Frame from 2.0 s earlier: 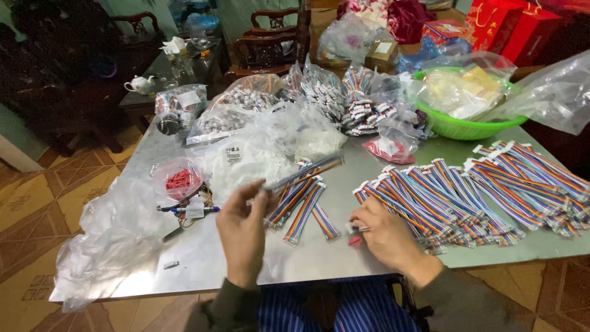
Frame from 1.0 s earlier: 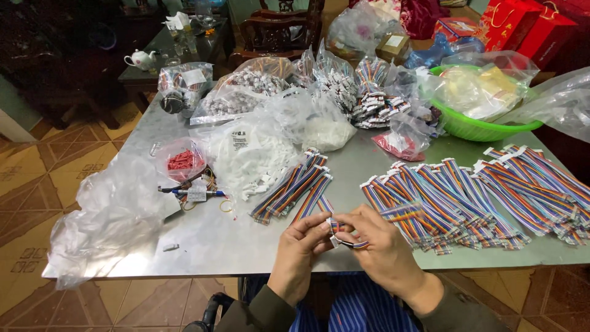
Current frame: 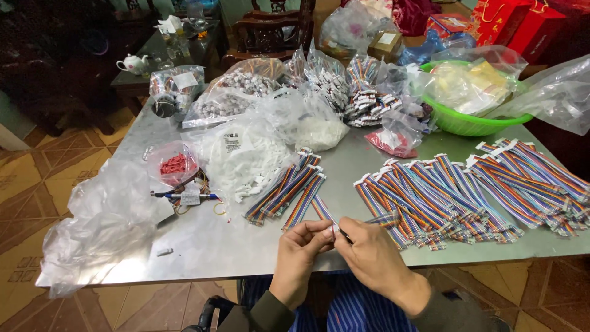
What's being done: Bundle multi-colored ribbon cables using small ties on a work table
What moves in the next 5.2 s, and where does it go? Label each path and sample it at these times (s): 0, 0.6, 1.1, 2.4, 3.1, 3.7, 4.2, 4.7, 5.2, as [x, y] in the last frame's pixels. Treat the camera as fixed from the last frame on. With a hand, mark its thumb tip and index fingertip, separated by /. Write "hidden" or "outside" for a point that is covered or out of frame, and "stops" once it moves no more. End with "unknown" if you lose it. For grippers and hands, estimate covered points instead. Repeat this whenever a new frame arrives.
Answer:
rainbow ribbon cable: [367, 224] [361, 218] [368, 209] hidden hidden hidden hidden hidden hidden
rainbow ribbon cable: hidden hidden hidden [305, 173] [337, 203] [362, 211] [356, 226] [354, 231] [354, 232]
small black tool with white tip: [344, 235] [336, 236] [395, 212] [362, 223] [365, 224] [348, 228] [335, 241] [335, 239] [331, 246]
left hand: [331, 233]/[333, 225] [325, 228]/[326, 221] [328, 209]/[326, 196] [295, 144]/[298, 129] [306, 217]/[304, 209] [320, 224]/[322, 212] [323, 227]/[326, 215] stops
right hand: [337, 232]/[350, 243] [331, 235]/[341, 242] [384, 219]/[385, 222] [361, 223]/[355, 220] [346, 227]/[340, 219] [340, 231]/[332, 208] [325, 236]/[320, 219] stops

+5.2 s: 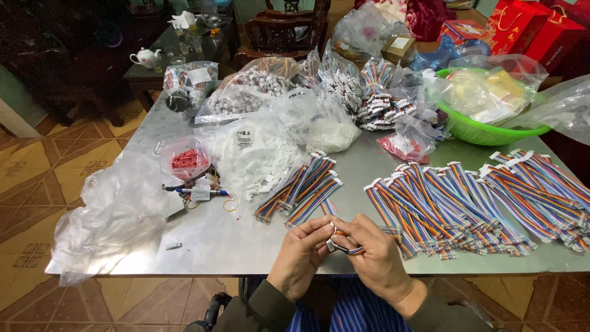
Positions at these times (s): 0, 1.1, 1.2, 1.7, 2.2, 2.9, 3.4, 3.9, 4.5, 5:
rainbow ribbon cable: [365, 234] [369, 219] [366, 217] [365, 213] [422, 212] hidden hidden hidden hidden hidden
rainbow ribbon cable: hidden hidden hidden hidden hidden [292, 192] [311, 181] [333, 199] [374, 218] [380, 228]
small black tool with white tip: [341, 247] [346, 235] [349, 232] [346, 230] [441, 194] [374, 234] [368, 239] [377, 221] [368, 222] [349, 240]
left hand: [333, 229]/[335, 218] [338, 232]/[339, 223] [335, 230]/[338, 221] [334, 227]/[333, 218] [341, 198]/[328, 186] [331, 187]/[329, 179] [318, 160]/[327, 151] [292, 206]/[290, 198] [329, 226]/[331, 216] [335, 229]/[341, 219]
right hand: [336, 235]/[329, 218] [343, 235]/[351, 243] [342, 230]/[357, 242] [339, 233]/[351, 239] [426, 200]/[436, 190] [369, 242]/[368, 237] [373, 243]/[366, 228] [369, 223]/[359, 216] [349, 224]/[346, 202] [345, 241]/[334, 221]

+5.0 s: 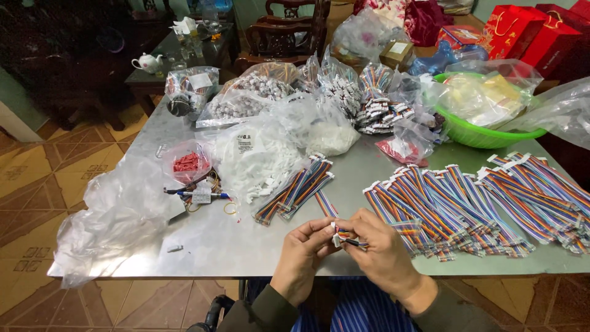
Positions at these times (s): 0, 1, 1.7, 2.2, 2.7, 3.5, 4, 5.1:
rainbow ribbon cable: [378, 229] [372, 223] [366, 226] [421, 219] hidden hidden hidden hidden
rainbow ribbon cable: hidden hidden hidden hidden [290, 187] [316, 178] [324, 191] [373, 228]
small black tool with white tip: [348, 241] [346, 235] [379, 221] [395, 212] [378, 233] [381, 221] [375, 225] [370, 234]
left hand: [334, 229]/[339, 220] [336, 233]/[336, 224] [335, 223]/[337, 215] [312, 217]/[305, 215] [325, 178]/[322, 178] [329, 160]/[326, 154] [293, 207]/[290, 199] [332, 233]/[336, 225]
right hand: [344, 241]/[333, 222] [341, 235]/[348, 242] [370, 229]/[376, 220] [392, 218]/[383, 216] [369, 239]/[370, 233] [364, 232]/[371, 225] [374, 230]/[355, 213] [351, 237]/[345, 230]

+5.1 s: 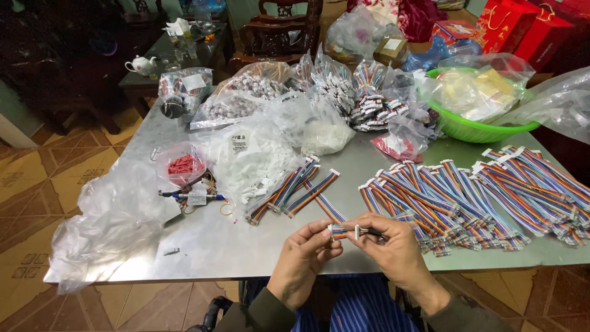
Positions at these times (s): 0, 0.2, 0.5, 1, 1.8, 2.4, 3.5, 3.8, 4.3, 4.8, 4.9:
rainbow ribbon cable: [371, 226] [377, 225] [382, 228] [375, 235] [372, 239] [369, 239] [372, 232] [374, 232] [368, 223] [369, 226] [378, 218]
small black tool with white tip: [368, 232] [362, 236] [346, 248] [352, 241] [344, 246] [343, 248] [357, 234] [349, 236] [343, 237] [380, 223] [396, 216]
left hand: [330, 232]/[334, 224] [329, 230]/[333, 221] [334, 232]/[338, 222] [334, 235]/[339, 230] [332, 230]/[337, 224] [333, 232]/[338, 225] [334, 232]/[337, 226] [337, 235]/[341, 230] [331, 230]/[331, 224] [341, 230]/[346, 227] [357, 221]/[358, 210]
right hand: [349, 235]/[343, 229] [354, 240]/[345, 213] [340, 244]/[332, 226] [342, 245]/[333, 229] [337, 245]/[329, 222] [333, 241]/[328, 222] [349, 234]/[367, 247] [344, 236]/[353, 243] [338, 236]/[346, 244] [371, 228]/[386, 234] [387, 224]/[383, 218]

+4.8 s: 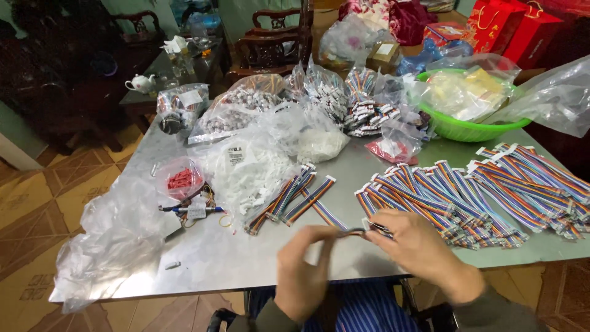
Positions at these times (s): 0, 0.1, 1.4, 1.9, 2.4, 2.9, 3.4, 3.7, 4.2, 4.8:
rainbow ribbon cable: [364, 231] [374, 223] hidden hidden hidden hidden hidden hidden hidden hidden
rainbow ribbon cable: [309, 200] [309, 200] [339, 181] [365, 234] [368, 233] [366, 242] [365, 245] [364, 248] [364, 245] [367, 250]
small black tool with white tip: [376, 228] [392, 221] [380, 220] [366, 243] [359, 242] [341, 257] [341, 260] [332, 265] [364, 234] [359, 238]
left hand: [335, 237]/[340, 234] [350, 227]/[351, 217] [323, 202]/[327, 195] [325, 241]/[326, 232] [324, 241]/[327, 229] [327, 244]/[333, 235] [328, 245]/[333, 236] [327, 245]/[332, 237] [328, 244]/[332, 238] [332, 247]/[336, 241]
right hand: [367, 234]/[383, 239] [383, 229]/[379, 223] [392, 224]/[371, 214] [344, 246]/[338, 239] [347, 245]/[337, 222] [334, 255]/[324, 235] [332, 255]/[327, 239] [333, 251]/[320, 236] [360, 239]/[344, 225] [343, 250]/[348, 250]

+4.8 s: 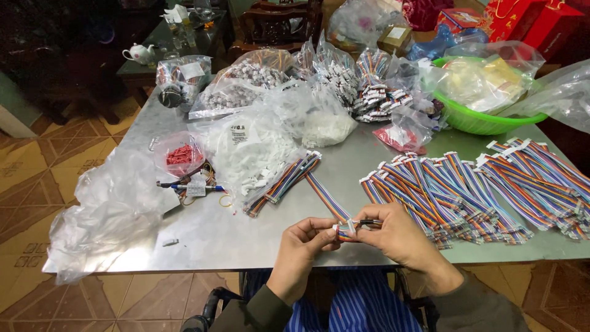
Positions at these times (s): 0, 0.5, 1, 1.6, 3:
rainbow ribbon cable: [371, 236] [372, 240] [367, 232] [370, 224] [406, 214]
small black tool with white tip: [362, 224] [360, 228] [365, 207] [345, 233] [388, 205]
left hand: [336, 231]/[339, 225] [338, 233]/[341, 229] [328, 227]/[332, 223] [334, 232]/[336, 223] [356, 238]/[343, 207]
right hand: [346, 235]/[351, 235] [354, 233]/[353, 239] [358, 229]/[358, 215] [338, 232]/[347, 241] [390, 209]/[391, 208]

